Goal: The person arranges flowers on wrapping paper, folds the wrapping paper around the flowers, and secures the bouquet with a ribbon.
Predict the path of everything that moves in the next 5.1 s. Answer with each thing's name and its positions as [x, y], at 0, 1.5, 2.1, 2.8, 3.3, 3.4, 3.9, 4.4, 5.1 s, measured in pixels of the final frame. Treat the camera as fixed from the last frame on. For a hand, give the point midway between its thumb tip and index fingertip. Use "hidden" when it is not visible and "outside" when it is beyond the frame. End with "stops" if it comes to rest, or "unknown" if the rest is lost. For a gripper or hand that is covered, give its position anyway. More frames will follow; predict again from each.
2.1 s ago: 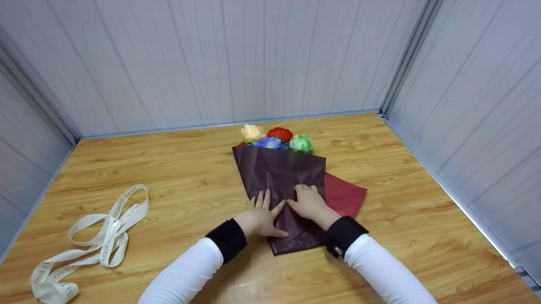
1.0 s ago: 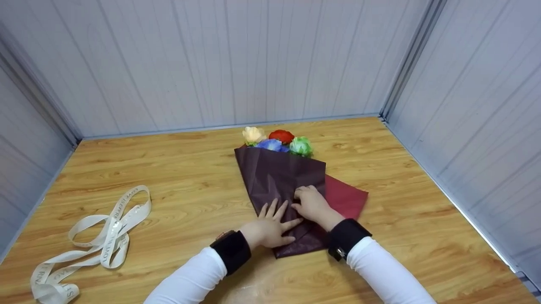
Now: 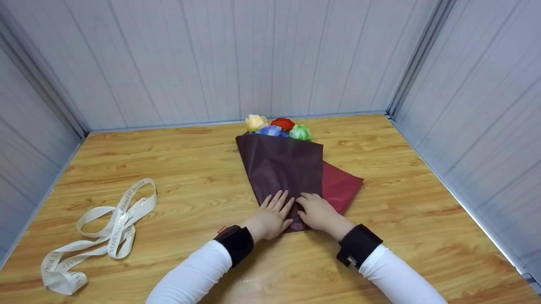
flower bouquet in maroon wrapping paper: [286, 169] [279, 161] [273, 160] [272, 159] [271, 159] [271, 159] [271, 160] [274, 167] [275, 176]
left hand: [289, 208] [290, 219] [287, 219] [281, 215] [279, 205] [277, 204] [279, 203] [284, 219] [291, 232]
right hand: [294, 205] [304, 176] [289, 191] [279, 202] [282, 197] [282, 197] [280, 199] stops

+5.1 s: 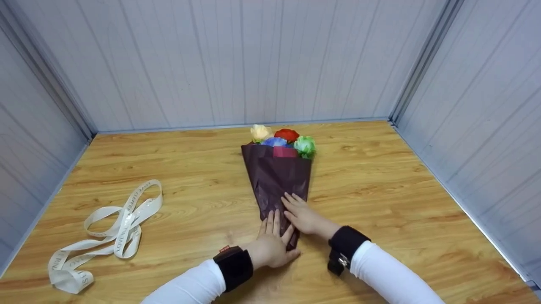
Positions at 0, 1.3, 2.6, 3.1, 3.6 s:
flower bouquet in maroon wrapping paper: [280, 179] [280, 180] [280, 193] stops
left hand: [295, 236] [295, 224] unknown
right hand: [281, 204] [276, 188] [276, 187] [281, 185] [277, 196]

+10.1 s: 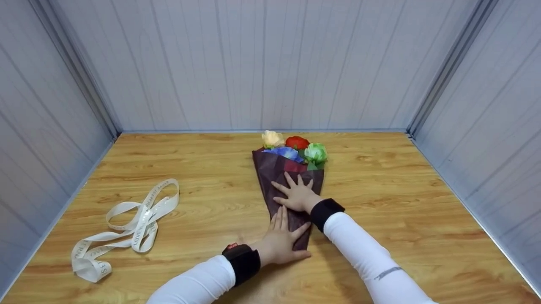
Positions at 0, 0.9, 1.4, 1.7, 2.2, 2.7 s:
flower bouquet in maroon wrapping paper: [290, 182] [290, 184] [293, 182] [302, 178] [314, 171] [318, 169]
right hand: [271, 188] [277, 211] [283, 216] [291, 212] [300, 206] [306, 199]

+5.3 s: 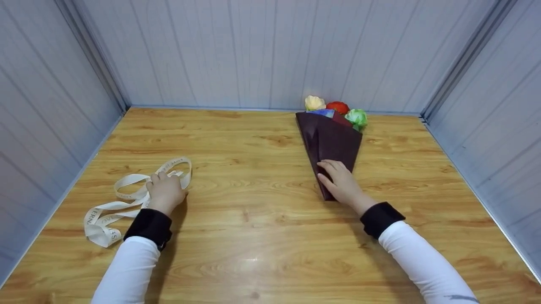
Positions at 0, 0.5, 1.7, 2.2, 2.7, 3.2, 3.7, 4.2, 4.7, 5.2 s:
cream printed ribbon: [142, 198] [149, 196] [223, 202] [239, 204] [271, 203] [265, 202] stops
left hand: [179, 188] [193, 188] [276, 201] [285, 204] [279, 197] [260, 195] [253, 193] [240, 190] [239, 192] [231, 187]
right hand: [314, 168] [310, 171] [286, 196] [285, 201] [289, 191] [294, 194] [299, 194] [304, 191] [305, 193] [300, 198]

